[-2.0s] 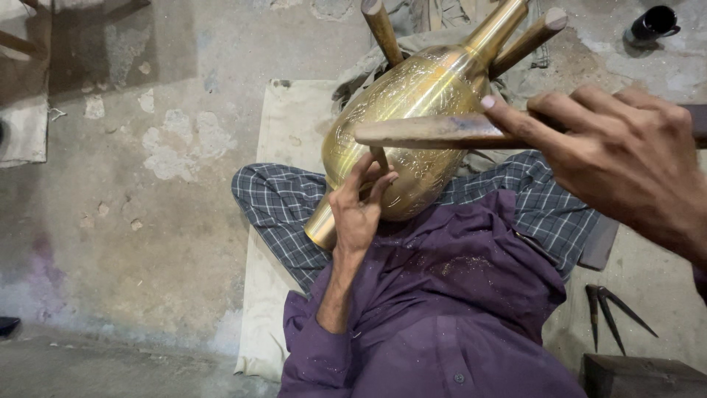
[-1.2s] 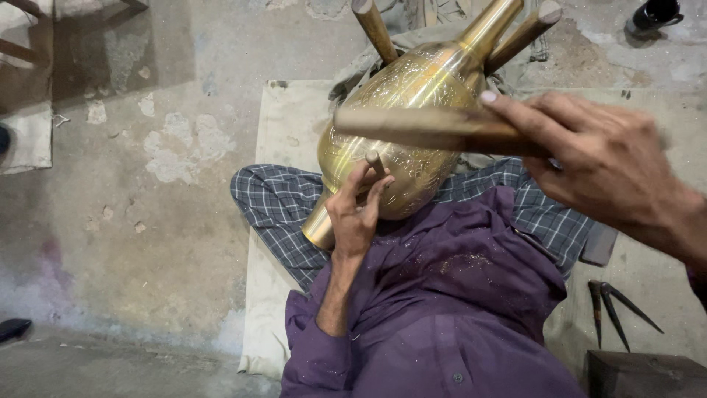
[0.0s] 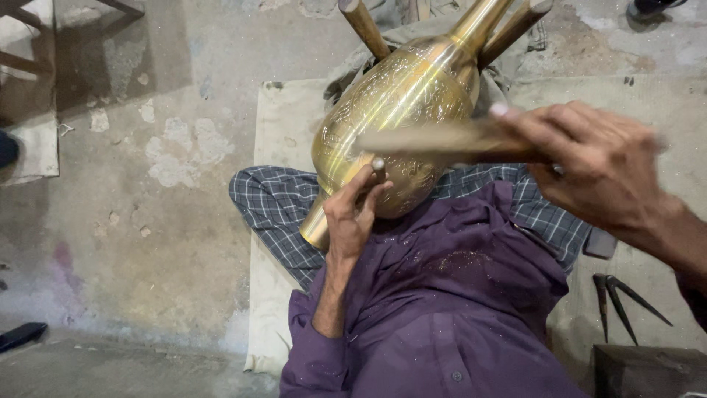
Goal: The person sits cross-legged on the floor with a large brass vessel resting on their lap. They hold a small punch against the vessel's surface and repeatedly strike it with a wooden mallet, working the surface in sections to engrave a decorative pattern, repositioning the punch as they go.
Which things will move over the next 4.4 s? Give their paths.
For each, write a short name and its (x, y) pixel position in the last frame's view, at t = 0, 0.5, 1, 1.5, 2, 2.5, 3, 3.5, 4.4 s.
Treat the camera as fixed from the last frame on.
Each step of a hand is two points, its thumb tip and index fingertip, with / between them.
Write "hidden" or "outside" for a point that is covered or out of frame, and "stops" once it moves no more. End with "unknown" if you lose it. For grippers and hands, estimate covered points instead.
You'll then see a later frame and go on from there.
flat wooden mallet stick: (508, 143) (518, 143) (526, 151) (544, 148) (534, 135) (535, 131) (542, 88) (532, 85) (528, 98)
small metal punch: (378, 171) (383, 174) (389, 177) (366, 175) (363, 130) (380, 126) (380, 128) (383, 125) (379, 134)
left hand: (378, 187)/(370, 164) (383, 190)/(379, 166) (386, 192)/(388, 169) (374, 174)/(370, 154) (376, 150)/(356, 115) (383, 150)/(370, 112) (383, 151)/(373, 114) (380, 151)/(374, 115) (380, 156)/(371, 124)
right hand: (523, 148)/(495, 117) (528, 147)/(509, 118) (536, 154)/(519, 124) (562, 163)/(535, 121) (550, 158)/(519, 110) (547, 145)/(504, 110) (564, 113)/(532, 52) (551, 99)/(512, 55) (544, 110)/(508, 59)

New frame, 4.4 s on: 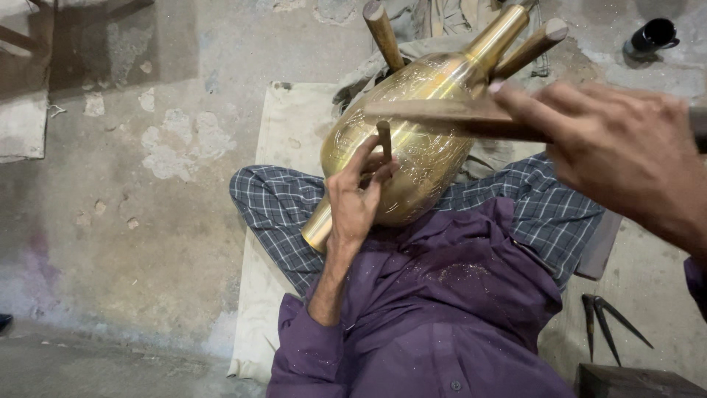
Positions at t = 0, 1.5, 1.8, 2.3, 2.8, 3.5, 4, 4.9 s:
flat wooden mallet stick: (536, 122) (534, 128) (530, 132) (519, 131) (517, 138) (507, 136) (539, 151) (540, 155)
small metal punch: (387, 145) (386, 158) (384, 159) (384, 163) (385, 168) (385, 173) (383, 179) (389, 179)
left hand: (386, 166)/(380, 135) (388, 179)/(379, 150) (387, 179)/(376, 151) (389, 181)/(376, 153) (389, 181)/(381, 158) (390, 189)/(379, 164) (393, 189)/(380, 163) (394, 193)/(386, 168)
right hand: (549, 134)/(520, 83) (546, 142)/(512, 101) (545, 145)/(521, 103) (540, 146)/(512, 102) (538, 152)/(508, 106) (531, 158)/(511, 112) (549, 156)/(508, 129) (539, 159)/(522, 122)

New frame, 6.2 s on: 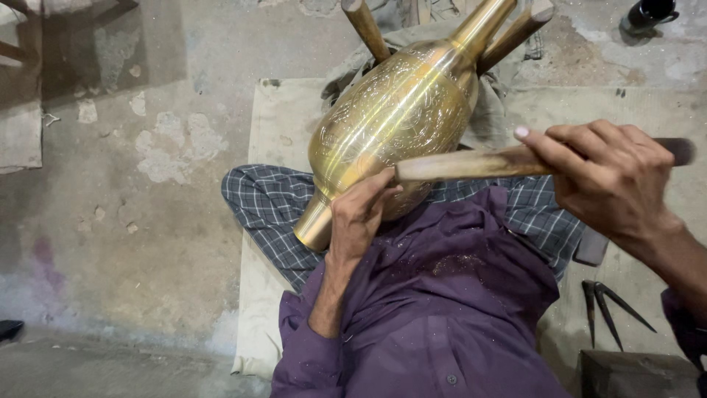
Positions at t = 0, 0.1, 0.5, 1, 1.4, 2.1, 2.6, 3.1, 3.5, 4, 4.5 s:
flat wooden mallet stick: (539, 160) (533, 159) (535, 151) (549, 151) (537, 143) (528, 92) (527, 108) (525, 110) (510, 92) (510, 86) (512, 99)
small metal punch: (390, 180) (397, 178) (401, 179) (352, 164) (363, 136) (379, 136) (379, 134) (376, 141) (374, 143) (378, 148) (376, 151)
left hand: (390, 191)/(395, 166) (388, 193)/(395, 168) (392, 192)/(396, 169) (366, 173)/(349, 147) (375, 157)/(355, 122) (380, 158)/(374, 124) (379, 161)/(373, 126) (378, 161)/(368, 131) (381, 163)/(366, 133) (383, 167)/(368, 137) (383, 170)/(368, 141)
right hand: (549, 154)/(530, 126) (548, 161)/(539, 131) (551, 165)/(552, 131) (567, 170)/(545, 125) (554, 159)/(522, 116) (555, 123)/(532, 68) (549, 117)/(518, 69) (540, 114)/(521, 81) (542, 117)/(510, 65) (537, 112)/(513, 67) (539, 116)/(510, 73)

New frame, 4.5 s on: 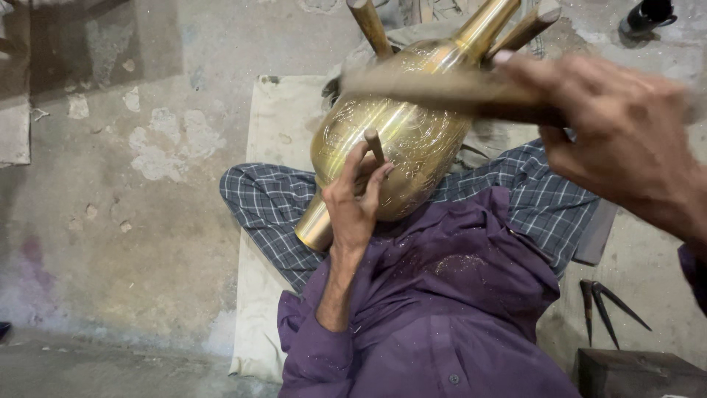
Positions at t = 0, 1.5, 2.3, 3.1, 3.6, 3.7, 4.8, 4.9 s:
flat wooden mallet stick: (514, 97) (527, 118) (518, 126) (534, 143) (547, 138) (549, 137) (546, 160) (546, 156)
small metal punch: (377, 149) (384, 164) (385, 168) (387, 178) (397, 175) (398, 177) (403, 179) (412, 175)
left hand: (383, 169)/(368, 139) (387, 182)/(379, 156) (388, 184)/(381, 160) (398, 186)/(393, 164) (397, 187)/(394, 164) (397, 189)/(394, 168) (405, 192)/(408, 167) (405, 190)/(408, 165)
right hand: (541, 114)/(512, 71) (530, 127)/(506, 91) (529, 132)/(515, 97) (552, 145)/(530, 110) (560, 148)/(551, 108) (554, 149)/(539, 116) (555, 155)/(535, 140) (548, 153)/(544, 135)

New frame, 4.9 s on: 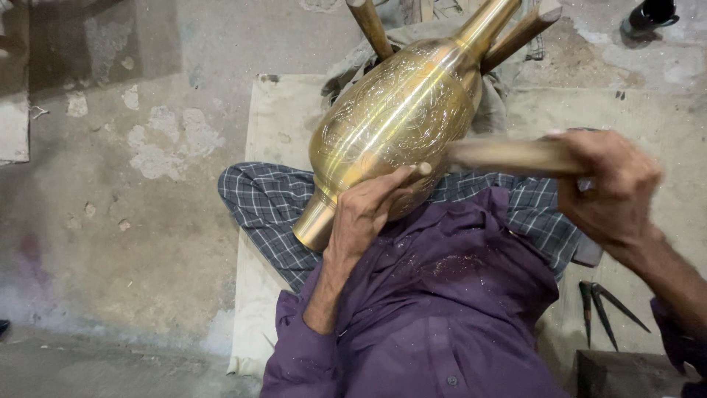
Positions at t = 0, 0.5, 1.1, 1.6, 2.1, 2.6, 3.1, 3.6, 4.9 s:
flat wooden mallet stick: (547, 158) (555, 170) (603, 188) (561, 169) (527, 117) (523, 99) (471, 57) (462, 37) (476, 31)
small metal punch: (412, 176) (385, 178) (234, 203) (256, 161) (359, 114) (363, 117) (353, 121) (353, 122) (362, 115)
left hand: (404, 190)/(408, 166) (379, 185)/(393, 172) (254, 211)/(227, 201) (278, 173)/(253, 152) (369, 140)/(355, 96) (376, 142)/(355, 100) (370, 139)/(345, 107) (370, 138)/(342, 109) (373, 137)/(354, 101)
right hand: (548, 155)/(545, 137) (567, 188)/(558, 150) (538, 209)/(562, 194) (512, 212)/(518, 212) (506, 194)/(523, 160) (502, 171)/(509, 126) (495, 103)/(483, 35) (473, 46)/(424, 8) (520, 52)/outside

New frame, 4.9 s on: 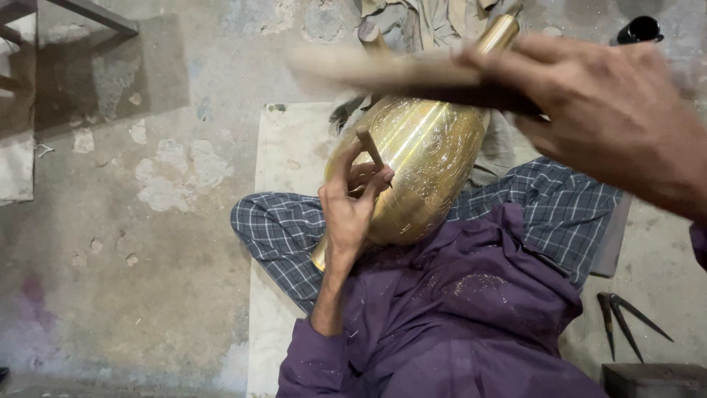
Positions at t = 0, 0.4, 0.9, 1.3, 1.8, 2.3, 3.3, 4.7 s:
flat wooden mallet stick: (475, 84) (505, 114) (515, 149) (514, 170) (527, 199) (514, 224) (522, 217) (519, 228)
small metal punch: (373, 153) (386, 160) (397, 173) (407, 179) (431, 195) (444, 221) (438, 205) (446, 212)
left hand: (384, 172)/(365, 141) (393, 182)/(381, 150) (395, 194)/(390, 162) (405, 201)/(402, 171) (415, 216)/(429, 185) (420, 227)/(445, 214) (420, 223)/(441, 195) (421, 228)/(442, 204)
right hand: (514, 101)/(476, 53) (539, 128)/(498, 87) (540, 166)/(508, 126) (533, 186)/(520, 140) (532, 213)/(531, 170) (519, 244)/(530, 225) (510, 247)/(526, 214) (529, 247)/(541, 218)

